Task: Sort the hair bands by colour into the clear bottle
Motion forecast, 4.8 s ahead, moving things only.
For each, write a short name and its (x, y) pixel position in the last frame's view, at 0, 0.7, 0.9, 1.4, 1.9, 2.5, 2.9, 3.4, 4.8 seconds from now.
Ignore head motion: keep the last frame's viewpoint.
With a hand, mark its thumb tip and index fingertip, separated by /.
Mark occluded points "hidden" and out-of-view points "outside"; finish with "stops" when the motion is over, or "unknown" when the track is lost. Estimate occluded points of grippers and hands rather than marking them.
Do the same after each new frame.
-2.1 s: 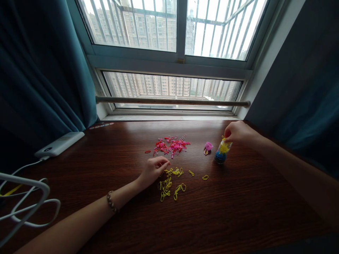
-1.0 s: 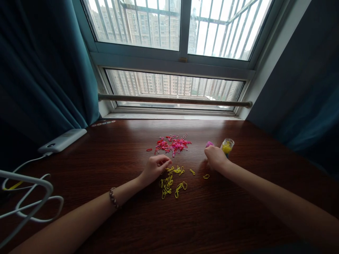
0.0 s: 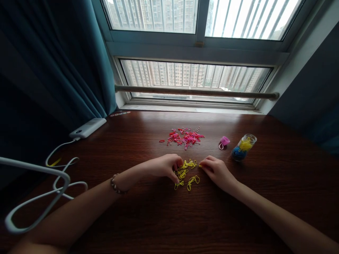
bunch of yellow hair bands: (181, 174) (189, 174) (194, 172) (197, 173) (198, 174) (200, 175) (203, 155) (250, 133) (247, 142)
left hand: (180, 185)/(183, 168) (186, 174)/(186, 174) (196, 173)/(196, 173) (201, 176)/(201, 175) (199, 177)/(198, 174) (199, 177)/(196, 174) (203, 158)/(200, 156) (249, 135)/(246, 132) (210, 146)/(211, 148)
right hand: (203, 166)/(199, 168) (202, 177)/(195, 174) (197, 180)/(195, 164) (202, 174)/(198, 174) (203, 176)/(200, 177) (202, 179)/(200, 170) (243, 154)/(249, 145) (241, 149)/(248, 138) (240, 149)/(248, 139)

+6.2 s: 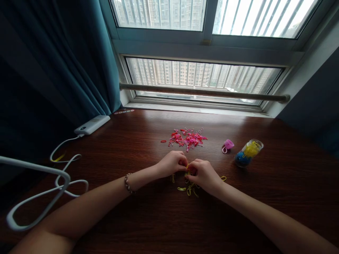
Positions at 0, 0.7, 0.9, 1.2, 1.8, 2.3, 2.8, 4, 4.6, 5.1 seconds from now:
bunch of yellow hair bands: (188, 169) (192, 163) (192, 162) (193, 162) (191, 161) (190, 158) (191, 159) (187, 157) (189, 159) (195, 156)
left hand: (188, 170)/(187, 168) (192, 163)/(194, 162) (191, 158)/(194, 158) (192, 163)/(194, 159) (193, 161)/(191, 159) (190, 159)/(186, 158) (191, 162)/(192, 160) (191, 160)/(191, 159) (190, 159)/(192, 160) (191, 159)/(192, 156)
right hand: (188, 176)/(188, 173) (193, 163)/(192, 165) (194, 161)/(193, 162) (194, 161)/(193, 161) (193, 160)/(192, 159) (192, 162)/(191, 158) (194, 161)/(192, 162) (192, 166)/(187, 160) (193, 164)/(189, 164) (199, 157)/(196, 155)

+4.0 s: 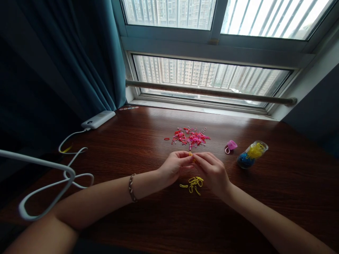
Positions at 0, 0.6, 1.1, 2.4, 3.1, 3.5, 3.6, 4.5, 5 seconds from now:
bunch of yellow hair bands: (192, 155) (194, 157) (200, 155) (259, 144) (258, 149) stops
single yellow hair band: hidden hidden hidden (196, 155) (196, 156) (196, 156) (196, 156) (188, 159) (188, 159)
left hand: (196, 158)/(195, 158) (195, 157)/(196, 159) (195, 157)/(197, 155) (199, 161)/(197, 161) (199, 161)/(197, 160) (198, 161)/(197, 161) (199, 162)/(197, 161) (190, 186)/(190, 186) (192, 185)/(192, 184)
right hand: (196, 164)/(191, 158) (198, 162)/(193, 162) (203, 156)/(201, 153) (264, 143)/(261, 142) (265, 141)/(264, 142) (270, 139)/(263, 139) (269, 141)/(259, 138) (205, 186)/(205, 184) (197, 185)/(195, 185)

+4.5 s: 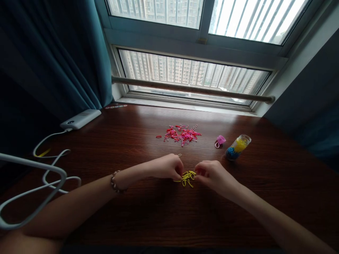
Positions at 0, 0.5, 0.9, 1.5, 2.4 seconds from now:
bunch of yellow hair bands: (188, 178) (186, 178) (187, 177) (190, 169) (190, 165)
left hand: (182, 179)/(182, 180) (184, 179)/(184, 178) (184, 177)/(185, 179) (188, 170)/(190, 171) (193, 167)/(188, 165)
right hand: (196, 178)/(196, 176) (189, 178)/(187, 178) (191, 178)/(188, 176) (195, 172)/(191, 173) (192, 169)/(192, 163)

